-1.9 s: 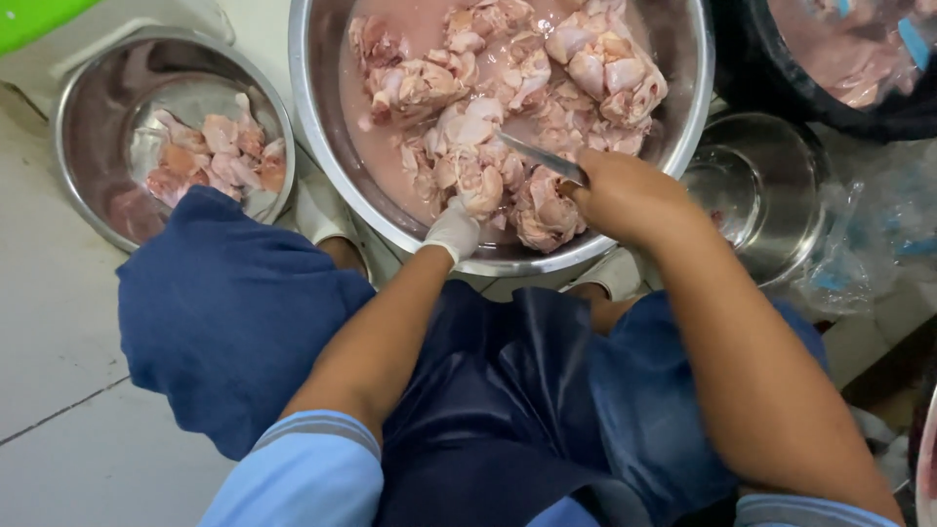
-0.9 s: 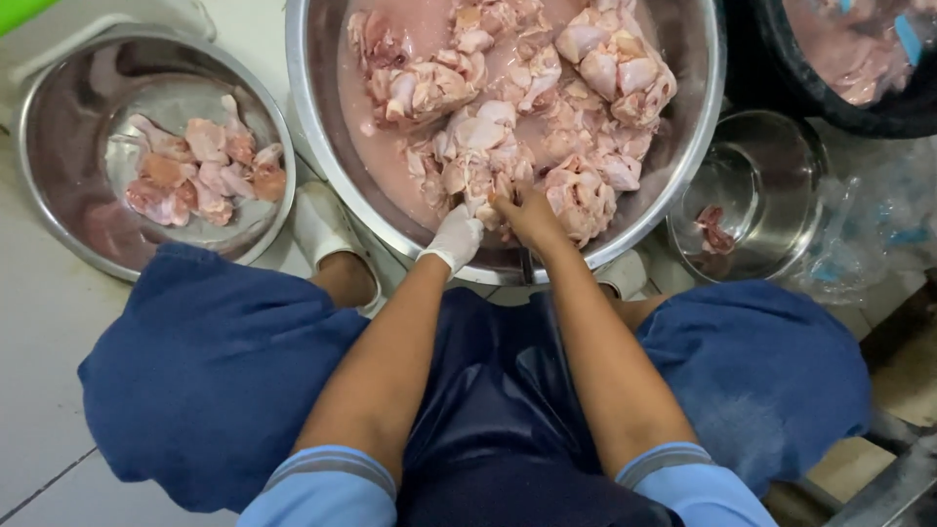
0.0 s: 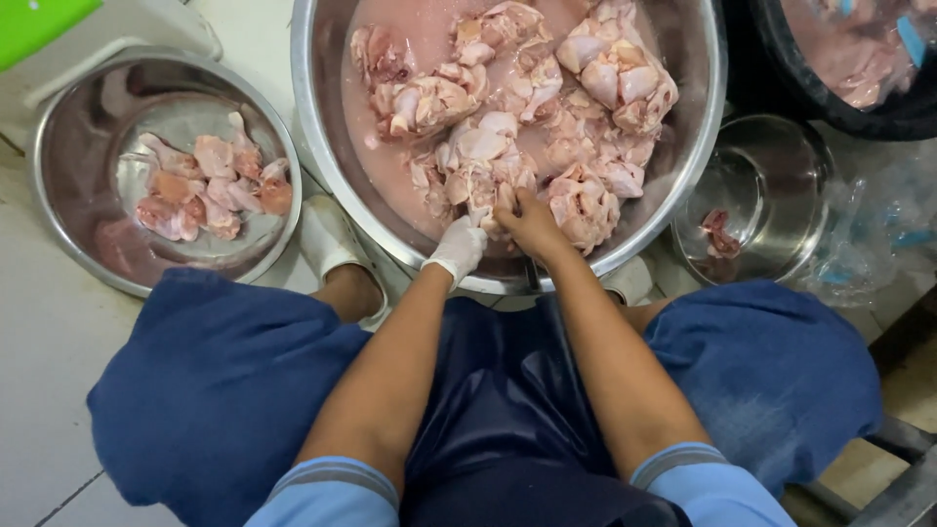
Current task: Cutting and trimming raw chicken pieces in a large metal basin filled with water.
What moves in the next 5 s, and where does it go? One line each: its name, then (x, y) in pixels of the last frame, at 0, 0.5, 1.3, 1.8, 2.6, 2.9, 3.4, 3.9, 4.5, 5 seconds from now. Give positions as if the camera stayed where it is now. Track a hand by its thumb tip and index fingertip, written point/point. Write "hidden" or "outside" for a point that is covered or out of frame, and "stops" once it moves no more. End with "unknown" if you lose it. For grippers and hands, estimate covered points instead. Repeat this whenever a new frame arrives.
kitchen knife with black handle: (524, 237) (525, 210) hidden hidden (500, 186) (511, 186) (551, 165) (639, 118) (610, 137) (660, 129)
raw chicken drumstick: hidden hidden hidden hidden (466, 193) (471, 194) (484, 157) (528, 113) (543, 81) (592, 60)
pale-skinned clump of raw chicken: (483, 161) (478, 165) (480, 161) (484, 163) (486, 159) (493, 154) (500, 170) (513, 185) stops
left hand: (485, 213)/(476, 221) (484, 219)/(472, 230) (478, 214)/(474, 219) (470, 208)/(446, 205) (475, 206)/(461, 199) (481, 200)/(473, 203) (487, 182)/(470, 202) (575, 139)/(549, 155) (613, 91)/(586, 46) (636, 59)/(624, 70)
right hand: (492, 212)/(502, 209) (501, 213)/(504, 199) (494, 208)/(502, 189) (488, 219)/(497, 206) (490, 204)/(503, 193) (505, 205)/(512, 189) (527, 150)/(536, 153) (600, 111)/(578, 91) (643, 134)/(626, 64) (665, 102)/(652, 43)

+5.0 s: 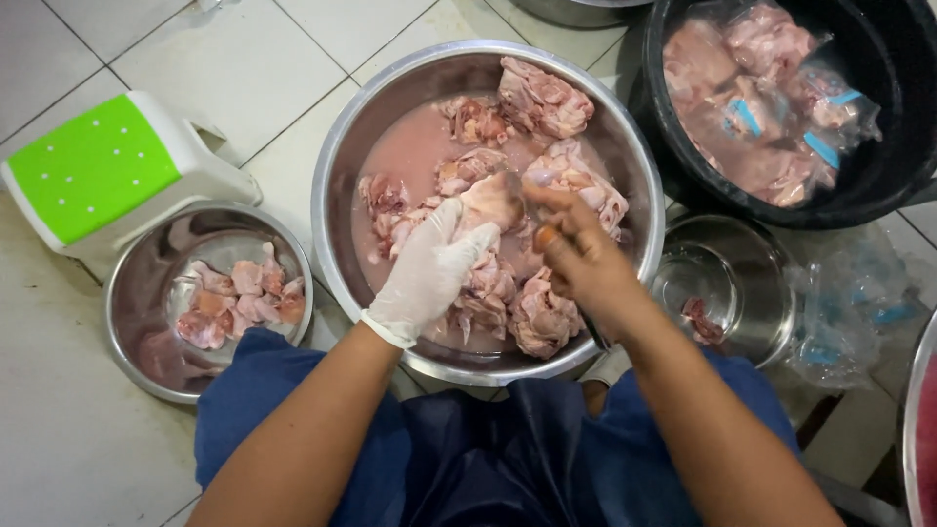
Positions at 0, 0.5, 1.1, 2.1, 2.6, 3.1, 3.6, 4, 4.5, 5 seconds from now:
kitchen knife with black handle: (549, 249) (571, 228) (519, 258) (552, 265) (567, 268) (584, 282) (582, 268) (569, 270) (534, 274) (503, 262)
raw chicken drumstick: (488, 209) (509, 247) (468, 241) (259, 280) (271, 254) stops
raw chicken drumstick: hidden hidden hidden hidden hidden (421, 257) (439, 253) (490, 297) (492, 300) (492, 307)
oblong pink clump of raw chicken: (421, 229) (421, 229) (421, 229) (421, 229) (432, 226) (440, 235) (454, 228) (505, 265) (512, 270) (509, 273)
left hand: (502, 212)/(501, 217) (509, 237)/(530, 239) (471, 237)/(468, 254) (292, 295)/(257, 291) (410, 229)/(392, 236) (430, 252)/(430, 274) (458, 276)/(447, 281) (501, 324)/(495, 329) (491, 329)/(480, 331) (492, 334)/(485, 338)
right hand: (546, 231)/(533, 194) (521, 247)/(524, 210) (486, 278)/(492, 256) (549, 289)/(557, 278) (565, 292)/(584, 290) (588, 308)/(600, 298) (583, 291)/(596, 284) (569, 294)/(580, 288) (513, 286)/(531, 263) (493, 282)/(508, 261)

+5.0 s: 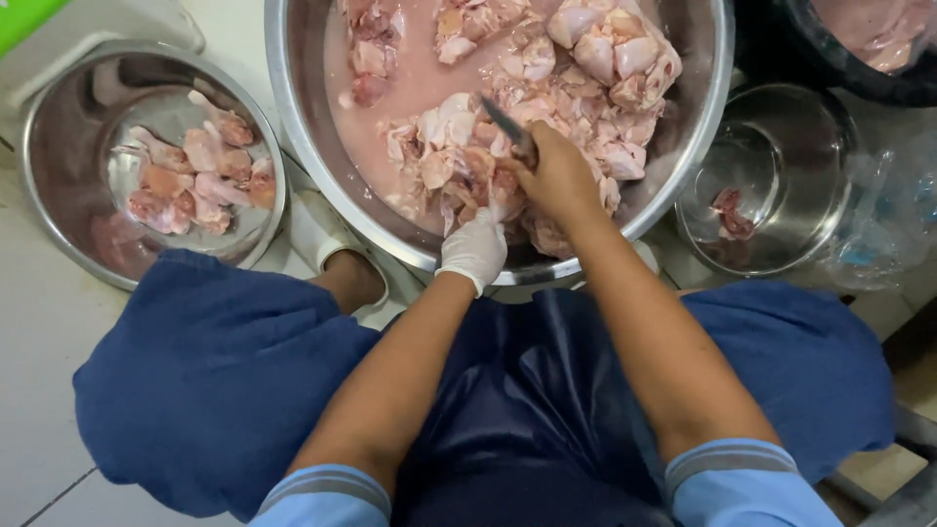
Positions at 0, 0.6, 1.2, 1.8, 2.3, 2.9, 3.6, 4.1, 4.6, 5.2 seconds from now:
kitchen knife with black handle: (520, 139) (514, 144) (508, 153) (497, 159) (492, 169) (496, 170) (494, 179) (527, 88) (652, 151) (609, 132)
raw chicken drumstick: (501, 195) (501, 192) (499, 194) (481, 186) hidden hidden hidden (494, 161) (514, 58) (531, 114)
oblong pink clump of raw chicken: (524, 154) (526, 127) (522, 120) (521, 127) (520, 135) (526, 143) (529, 139) (526, 183) stops
left hand: (500, 227)/(491, 231) (500, 216)/(495, 225) (495, 217)/(494, 221) (470, 216)/(465, 215) (479, 231)/(471, 230) (492, 207)/(480, 219) (489, 218)/(469, 214) (497, 190)/(516, 182) (495, 108)/(498, 152) (566, 140)/(548, 70)
right hand: (506, 164)/(526, 138) (530, 148)/(526, 139) (522, 152)/(520, 147) (509, 160)/(510, 152) (498, 168)/(501, 158) (495, 178)/(495, 157) (497, 182)/(496, 156) (507, 109)/(507, 90) (653, 108)/(591, 82) (558, 133)/(565, 95)

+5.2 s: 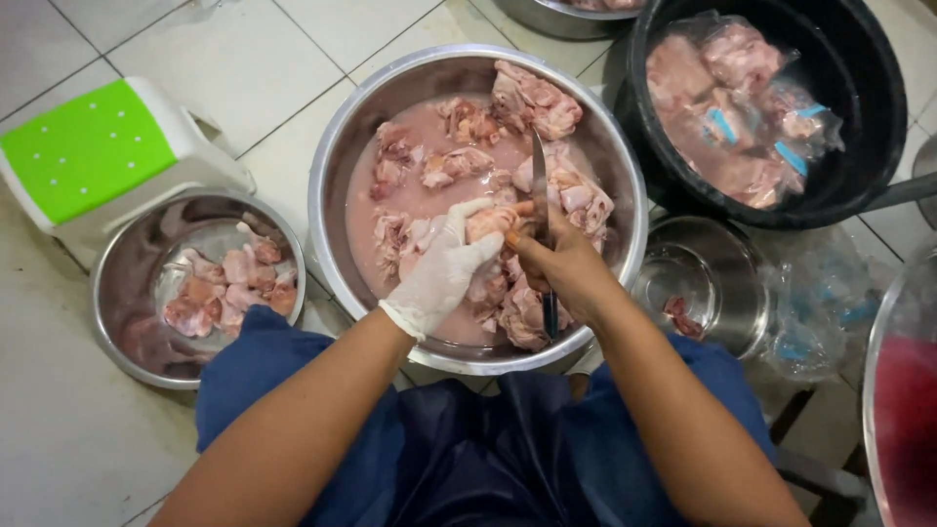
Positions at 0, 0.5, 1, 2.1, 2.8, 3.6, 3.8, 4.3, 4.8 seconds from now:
kitchen knife with black handle: (543, 234) (507, 256) (509, 247) (513, 258) (540, 236) (543, 270) (541, 251) (552, 229) (538, 305)
raw chicken drumstick: (492, 224) (450, 215) (455, 206) (464, 249) (465, 246) (462, 233) (454, 230) (394, 197) (338, 215)
left hand: (515, 239)/(501, 199) (434, 193)/(451, 176) (479, 228)/(453, 161) (470, 221)/(480, 204) (470, 226)/(486, 208) (460, 220)/(477, 197) (458, 209)/(477, 201) (406, 207)/(396, 194) (302, 189)/(341, 185)
right hand: (509, 234)/(513, 213) (494, 247)/(485, 212) (513, 235)/(489, 218) (505, 240)/(491, 200) (534, 217)/(513, 187) (526, 230)/(508, 189) (533, 225)/(512, 188) (550, 208)/(529, 190) (502, 263)/(472, 235)

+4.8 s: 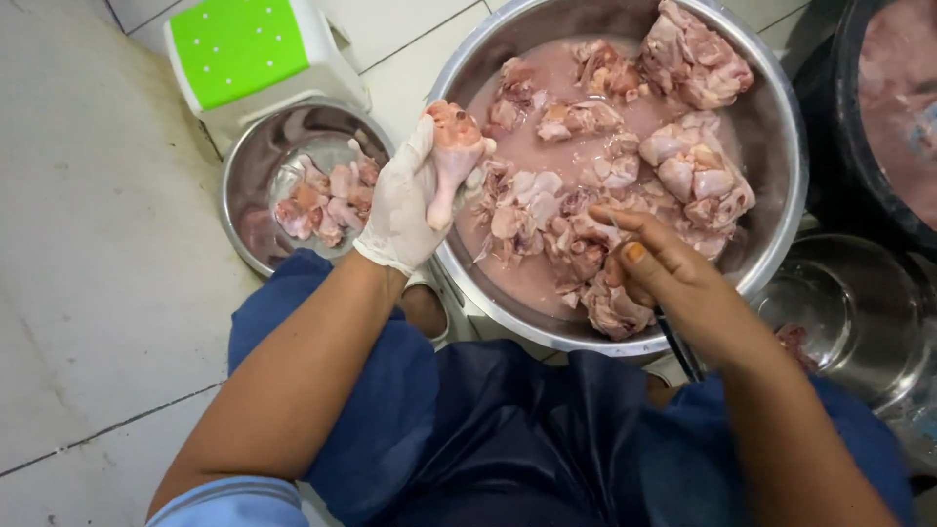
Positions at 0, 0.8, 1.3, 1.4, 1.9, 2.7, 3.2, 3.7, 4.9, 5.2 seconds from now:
kitchen knife with black handle: (656, 307) (636, 254) (661, 244) (674, 250) (689, 265) (685, 274) (680, 265) (679, 271) (670, 280) (677, 282)
raw chicken drumstick: (452, 155) (311, 153) (321, 171) stops
pale-skinned clump of raw chicken: (518, 208) (518, 208) (518, 208) (518, 208) (518, 208) (611, 218) (590, 217) (575, 218) (562, 210) (562, 210)
left hand: (429, 122)/(468, 125) (295, 152)/(323, 160) (499, 249)/(506, 251) (510, 283)/(514, 278) (549, 274)/(548, 278) (520, 231)/(516, 206) (531, 241)/(512, 222) (498, 243)/(502, 219) (557, 305)/(544, 299) (586, 311)/(569, 301)
right hand: (627, 251)/(597, 210) (643, 283)/(630, 242) (667, 272)/(668, 227) (676, 275)/(675, 231) (694, 293)/(693, 246) (693, 297)/(688, 248) (683, 291)/(680, 248) (680, 295)/(678, 248) (665, 297)/(670, 267) (672, 298)/(678, 271)

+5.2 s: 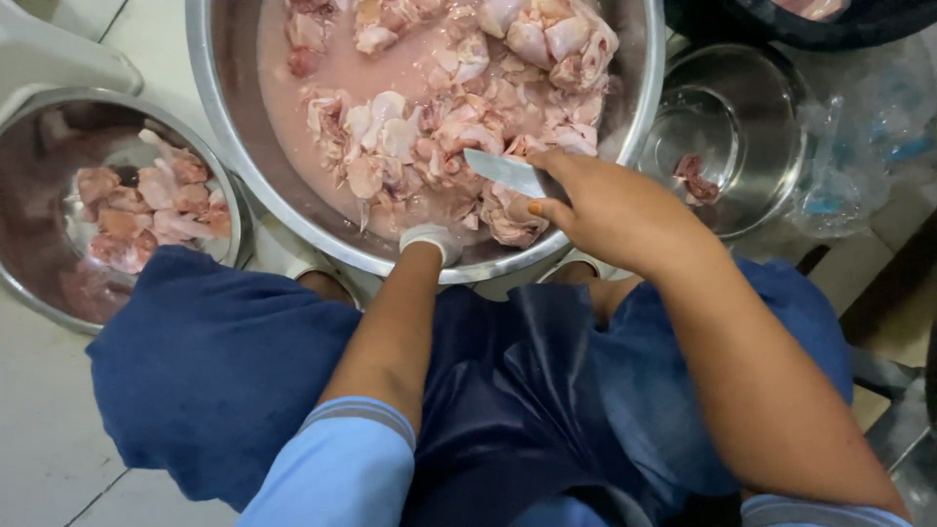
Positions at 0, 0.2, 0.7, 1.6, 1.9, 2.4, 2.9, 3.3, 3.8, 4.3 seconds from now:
kitchen knife with black handle: (533, 180) (525, 180) (517, 178) (518, 179) (517, 182) (507, 185) (511, 182) (507, 192) stops
pale-skinned clump of raw chicken: (372, 141) (372, 141) (373, 145) (377, 144) (372, 143) (370, 145) (380, 147) (393, 147) (374, 147) (374, 148)
left hand: (482, 229)/(464, 223) (484, 234)/(463, 225) (363, 184)/(344, 188) (409, 184)/(371, 185) (414, 176)/(363, 174) (407, 183)/(376, 179) (411, 186)/(383, 186) (405, 186)/(379, 184) (385, 192)/(369, 187) (368, 196)/(371, 199)
right hand: (530, 202)/(534, 164) (525, 202)/(528, 162) (516, 204)/(518, 161) (521, 201)/(518, 160) (515, 209)/(521, 174) (510, 212)/(510, 170) (516, 209)/(514, 167) (517, 218)/(512, 175) (520, 213)/(517, 175) (510, 218)/(508, 176)

